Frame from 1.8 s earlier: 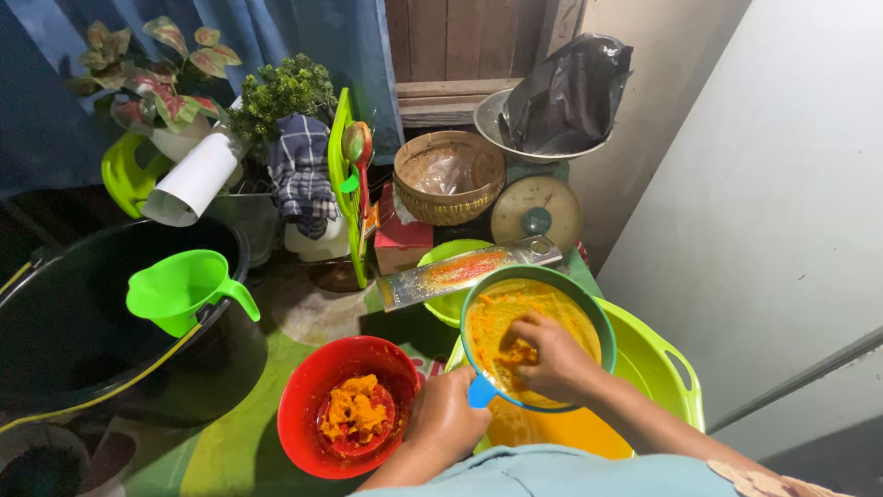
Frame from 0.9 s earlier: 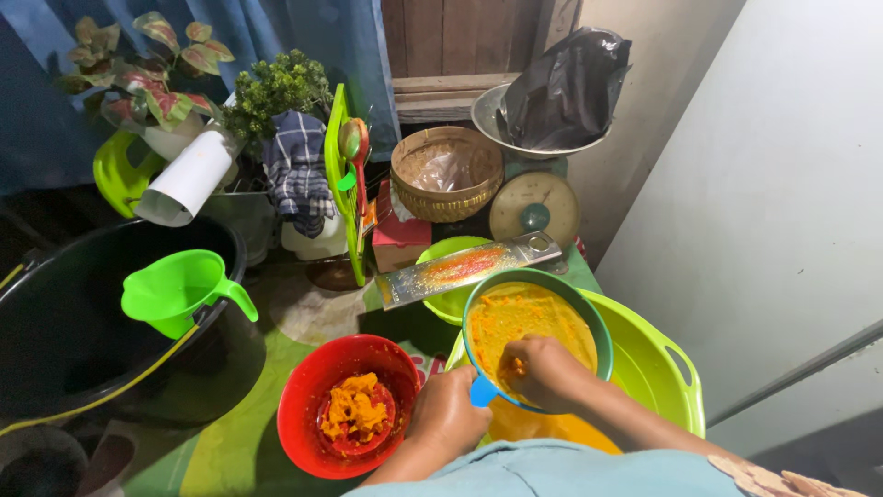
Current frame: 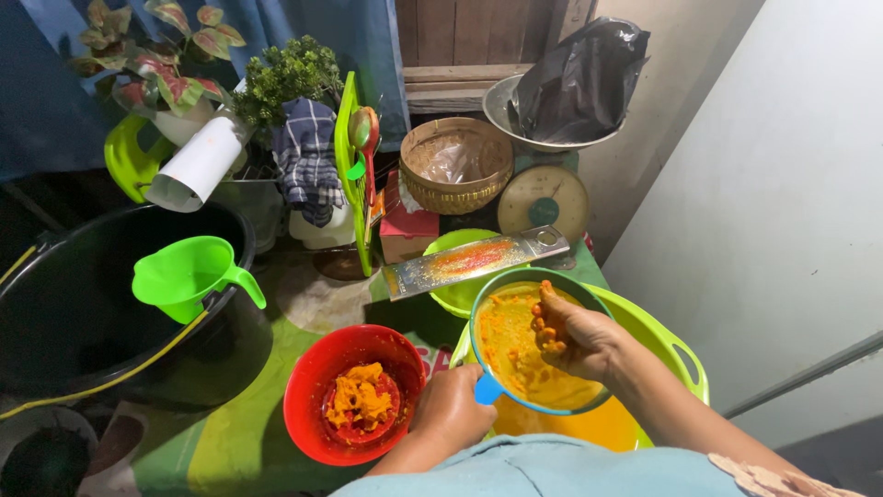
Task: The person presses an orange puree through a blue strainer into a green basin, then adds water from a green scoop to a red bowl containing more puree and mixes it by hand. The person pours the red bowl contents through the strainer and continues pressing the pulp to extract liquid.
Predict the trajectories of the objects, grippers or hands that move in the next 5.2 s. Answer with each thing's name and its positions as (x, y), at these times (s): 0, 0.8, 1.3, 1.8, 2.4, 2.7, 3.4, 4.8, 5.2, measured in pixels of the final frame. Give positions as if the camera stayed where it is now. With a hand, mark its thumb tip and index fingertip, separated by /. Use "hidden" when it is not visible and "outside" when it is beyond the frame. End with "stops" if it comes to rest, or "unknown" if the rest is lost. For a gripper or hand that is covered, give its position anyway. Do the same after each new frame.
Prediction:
right hand: (546, 283)/(540, 312) (535, 287)/(539, 321) (543, 291)/(545, 324) (539, 295)/(544, 330) (546, 293)/(528, 310) (532, 323)/(523, 315) (538, 319)/(530, 314) (548, 297)/(545, 327) (540, 303)/(544, 335)

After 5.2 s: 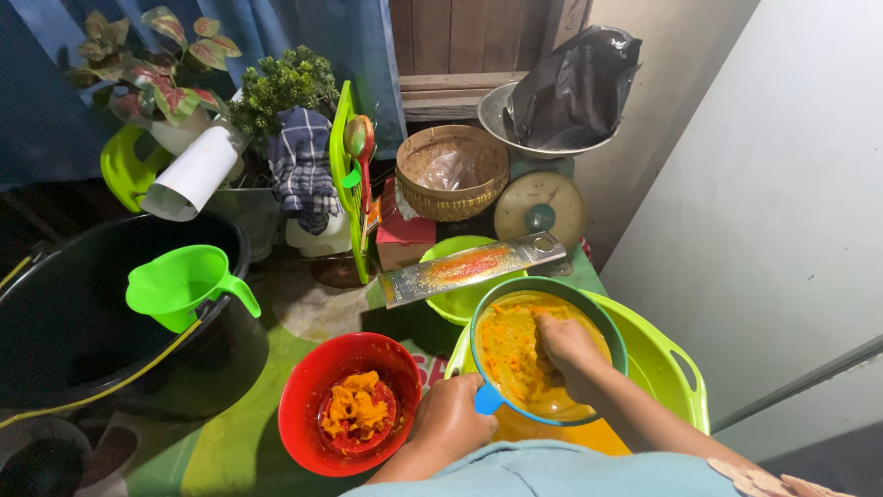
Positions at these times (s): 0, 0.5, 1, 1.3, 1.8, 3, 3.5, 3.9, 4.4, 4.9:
lump of orange pulp: hidden hidden (521, 313) (519, 367) (527, 365) (523, 311) (526, 319) (518, 364) stops
right hand: (539, 310)/(543, 342) (539, 367)/(515, 347) (510, 320)/(511, 305) (526, 386)/(511, 370) (540, 379)/(518, 370) (514, 316)/(516, 293) (513, 328)/(503, 307) (503, 376)/(496, 363) (505, 373)/(497, 361) (525, 336)/(516, 324)

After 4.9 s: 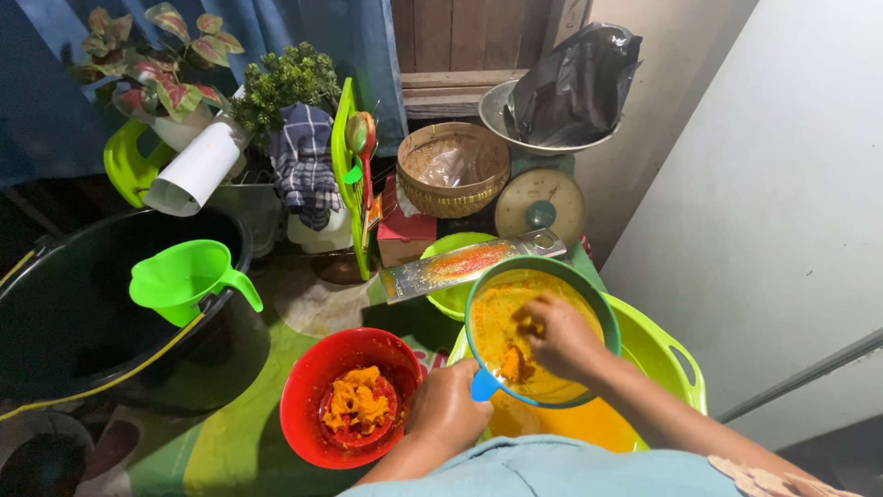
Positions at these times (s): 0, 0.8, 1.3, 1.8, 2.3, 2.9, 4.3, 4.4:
lump of orange pulp: (512, 363) (512, 363) (512, 363) (512, 363) (512, 363) (512, 363) (530, 339) (523, 354)
right hand: (524, 332)/(515, 321) (553, 349)/(536, 328) (561, 344)/(552, 324) (516, 305)/(518, 290) (490, 326)/(488, 298) (508, 313)/(508, 292) (539, 344)/(521, 333) (528, 361)/(515, 353)

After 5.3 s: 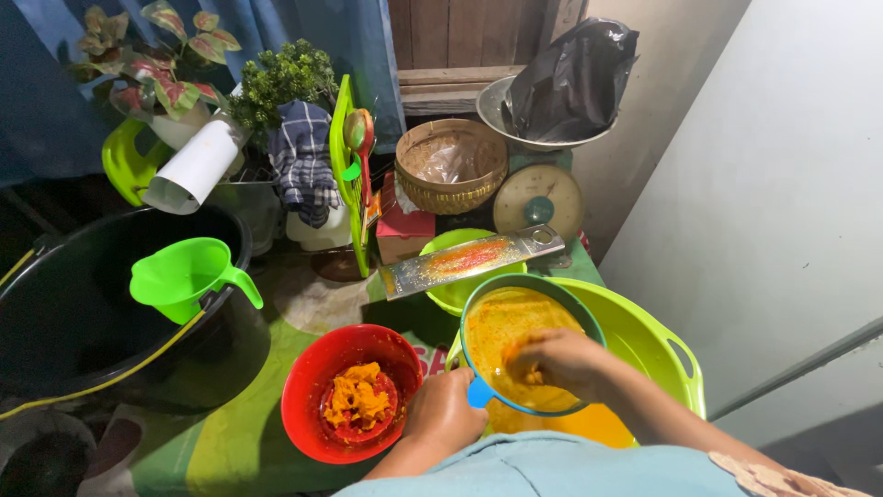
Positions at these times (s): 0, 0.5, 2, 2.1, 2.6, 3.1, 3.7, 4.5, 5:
blue-handled strainer with green rim: (531, 347) (533, 348) (544, 355) (544, 355) (543, 354) (543, 354) (542, 357) (543, 353) (550, 358)
lump of orange pulp: (521, 356) (546, 336) hidden hidden hidden hidden hidden (532, 348) (536, 347)
right hand: (511, 359)/(503, 357) (541, 299)/(530, 313) (547, 288)/(550, 324) (547, 290)/(548, 323) (547, 291)/(550, 323) (545, 294)/(546, 326) (543, 300)/(542, 330) (536, 364)/(517, 339) (531, 364)/(527, 363)

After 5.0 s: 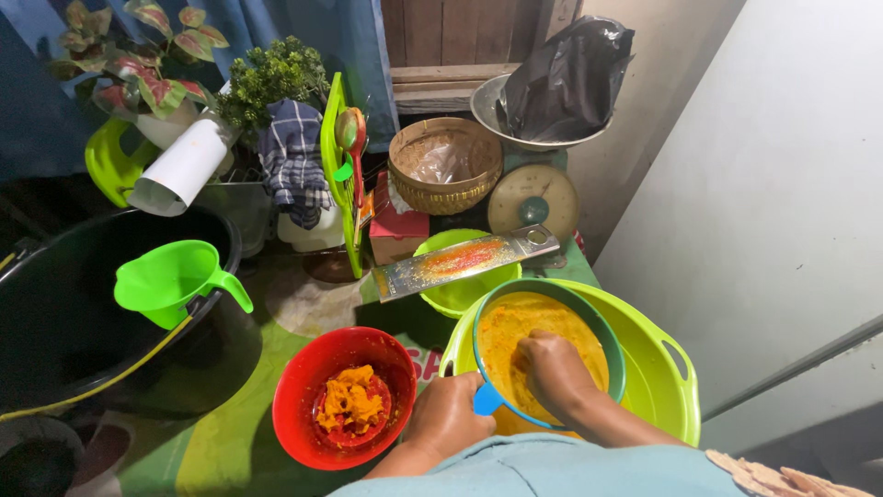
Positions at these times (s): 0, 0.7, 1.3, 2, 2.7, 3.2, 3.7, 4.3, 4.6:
blue-handled strainer with green rim: (546, 356) (541, 357) (523, 331) (516, 387) (506, 366) (510, 363) (549, 350) (571, 347) (567, 346)
lump of orange pulp: (532, 345) (537, 342) (546, 296) (396, 341) (389, 384) stops
left hand: (478, 415)/(484, 402) (477, 419)/(478, 403) (468, 398)/(472, 375) (463, 455)/(451, 416) (451, 429)/(455, 410) (461, 423)/(462, 405) (498, 410)/(492, 385) (577, 422)/(555, 403) (549, 451)/(528, 437)
right hand: (526, 362)/(523, 361) (536, 339)/(530, 335) (556, 301)/(544, 284) (403, 344)/(387, 334) (505, 344)/(488, 338) (524, 354)/(523, 344) (533, 356)/(546, 369) (524, 362)/(533, 357) (539, 387)/(539, 382)

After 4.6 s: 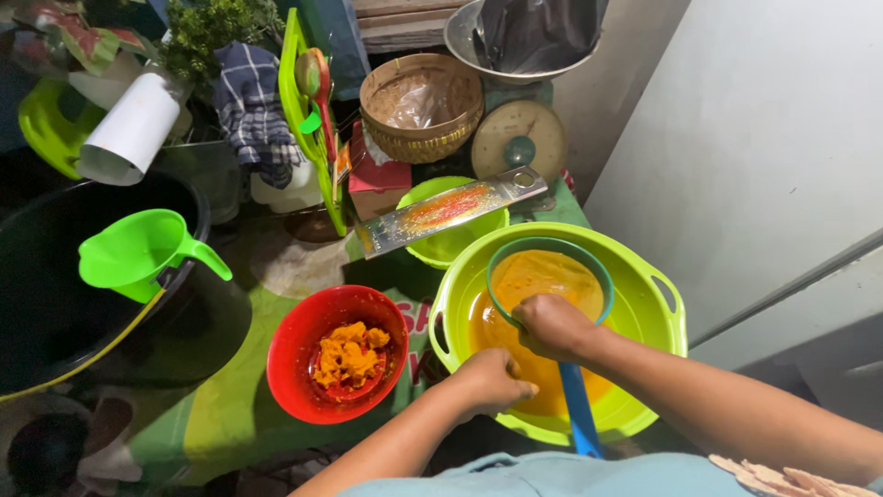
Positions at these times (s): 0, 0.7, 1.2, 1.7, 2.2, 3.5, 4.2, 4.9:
blue-handled strainer with green rim: (550, 290) (534, 323) stops
green plastic water scoop: (139, 251) (139, 251) (139, 251) (139, 251) (139, 251) (144, 229) (129, 315) (122, 322)
left hand: (534, 392)/(515, 380) (505, 369)/(497, 351) (485, 341)/(494, 319) (412, 327)/(378, 285) (272, 299)/(249, 272) (185, 226)/(200, 200) (124, 290)/(158, 277) (159, 312)/(155, 301)
right hand: (525, 332)/(525, 327) (550, 313)/(539, 306) (530, 328)/(524, 315) (449, 307)/(453, 258) (357, 316)/(358, 269) (294, 309)/(304, 268) (295, 298)/(309, 268) (299, 298)/(312, 279)

